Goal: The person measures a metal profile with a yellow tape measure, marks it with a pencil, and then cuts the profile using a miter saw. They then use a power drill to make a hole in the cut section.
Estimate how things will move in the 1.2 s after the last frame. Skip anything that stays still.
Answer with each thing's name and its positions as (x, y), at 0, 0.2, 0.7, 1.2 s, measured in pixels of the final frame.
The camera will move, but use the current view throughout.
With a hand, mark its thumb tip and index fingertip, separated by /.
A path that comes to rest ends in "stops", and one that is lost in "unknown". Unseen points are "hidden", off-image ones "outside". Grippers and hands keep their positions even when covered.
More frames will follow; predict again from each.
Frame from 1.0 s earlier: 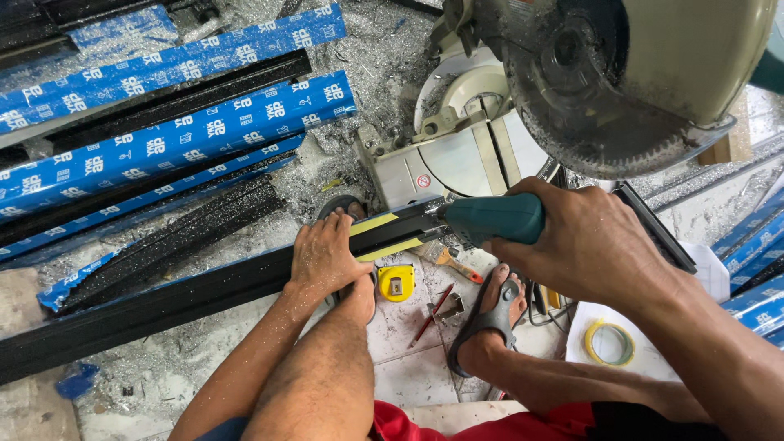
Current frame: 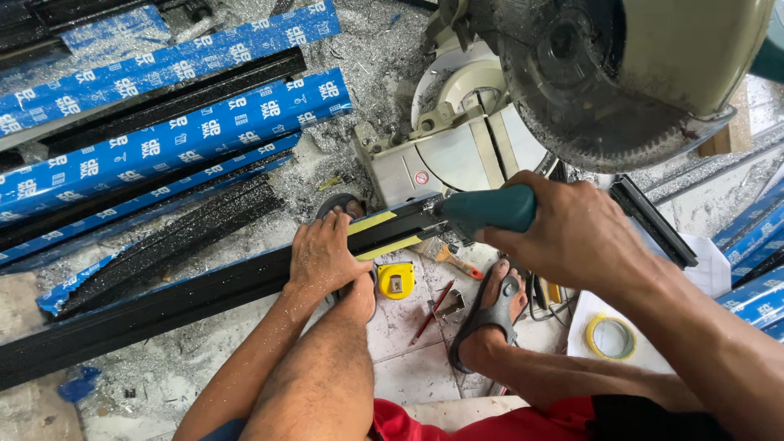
teal power drill: (490, 209) (502, 206) (664, 260) (635, 298)
right hand: (481, 236)/(505, 208) (493, 226)/(515, 203) (664, 284)/(669, 253) (663, 312)/(625, 299)

